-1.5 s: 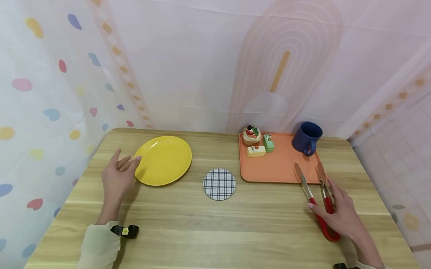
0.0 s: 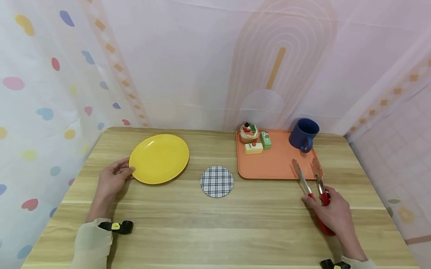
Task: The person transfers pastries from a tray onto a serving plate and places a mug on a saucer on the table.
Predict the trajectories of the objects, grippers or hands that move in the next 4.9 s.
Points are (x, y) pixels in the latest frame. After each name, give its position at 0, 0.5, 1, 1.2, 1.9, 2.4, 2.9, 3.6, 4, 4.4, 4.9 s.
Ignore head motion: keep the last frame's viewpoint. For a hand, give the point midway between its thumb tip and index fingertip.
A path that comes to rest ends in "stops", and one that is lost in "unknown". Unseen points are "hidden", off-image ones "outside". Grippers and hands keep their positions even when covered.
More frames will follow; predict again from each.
metal tongs with red handles: (316, 194) (314, 192) (311, 190) (310, 188) (305, 178) (300, 173) (296, 168) (290, 164) (287, 163) (283, 163) (281, 162)
right hand: (302, 191) (300, 190) (295, 186) (293, 183) (289, 173) (285, 168) (281, 164) (276, 159) (272, 159) (270, 160) (267, 160)

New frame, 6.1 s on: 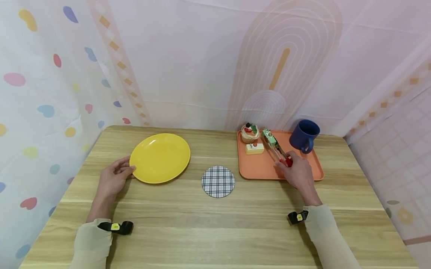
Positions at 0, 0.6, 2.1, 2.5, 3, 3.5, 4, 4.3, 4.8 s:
metal tongs with red handles: (284, 161) (285, 158) (271, 159) (264, 159) (257, 158) (250, 158) (242, 159) (237, 159) (231, 159)
green cake slice: (269, 137) (269, 133) (252, 132) (245, 132) (238, 131) (231, 131) (221, 133) (216, 134) (210, 135)
right hand: (270, 159) (270, 158) (255, 158) (248, 158) (242, 156) (235, 156) (227, 157) (222, 157) (217, 158)

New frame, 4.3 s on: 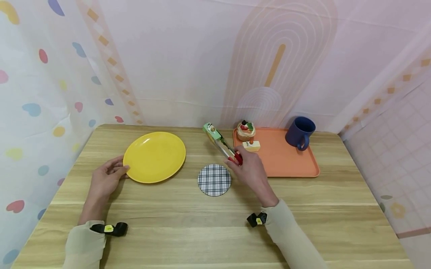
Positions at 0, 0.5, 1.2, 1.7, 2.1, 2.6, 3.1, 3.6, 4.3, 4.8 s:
metal tongs with red handles: (233, 157) (228, 157) (218, 158) (209, 157) (204, 157) (197, 156) (191, 155) stops
green cake slice: (212, 132) (205, 133) (195, 135) (185, 137) (180, 137) (173, 139) (169, 140) (167, 142) stops
right hand: (219, 155) (213, 156) (204, 157) (196, 157) (190, 158) (184, 157) (179, 156) stops

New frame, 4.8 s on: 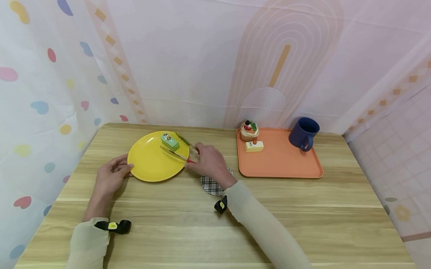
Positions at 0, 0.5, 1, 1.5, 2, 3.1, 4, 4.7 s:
metal tongs with red handles: (193, 155) (196, 156) (201, 158) (206, 161) (213, 162) (233, 162) (252, 161) (268, 163)
right hand: (181, 158) (184, 157) (188, 158) (191, 160) (197, 160) (218, 159) (238, 158) (254, 161)

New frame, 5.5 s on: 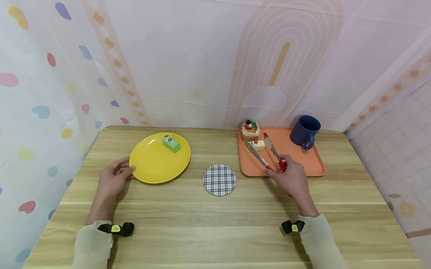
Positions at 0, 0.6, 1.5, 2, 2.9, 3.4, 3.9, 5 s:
metal tongs with red handles: (274, 164) (272, 167) (270, 167) (272, 166) (271, 164) (266, 164) (259, 165) (237, 165)
pale yellow cake slice: (256, 146) (256, 146) (255, 145) (258, 146) (254, 140) (247, 139) (240, 140) (214, 141)
right hand: (261, 163) (259, 166) (256, 166) (258, 168) (257, 165) (253, 164) (245, 166) (223, 167)

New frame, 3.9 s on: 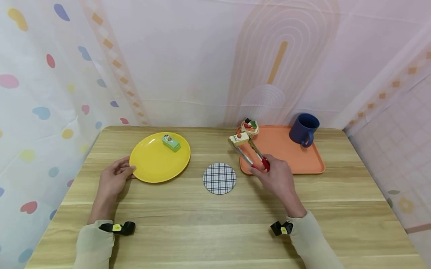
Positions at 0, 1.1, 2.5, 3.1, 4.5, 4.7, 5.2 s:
metal tongs with red handles: (259, 164) (236, 163) (212, 160) (201, 160) (178, 159) (177, 159) (174, 159)
pale yellow cake slice: (239, 139) (213, 140) (186, 138) (174, 138) (153, 142) (151, 142) (150, 144)
right hand: (245, 165) (222, 166) (198, 164) (188, 166) (167, 164) (167, 166) (164, 166)

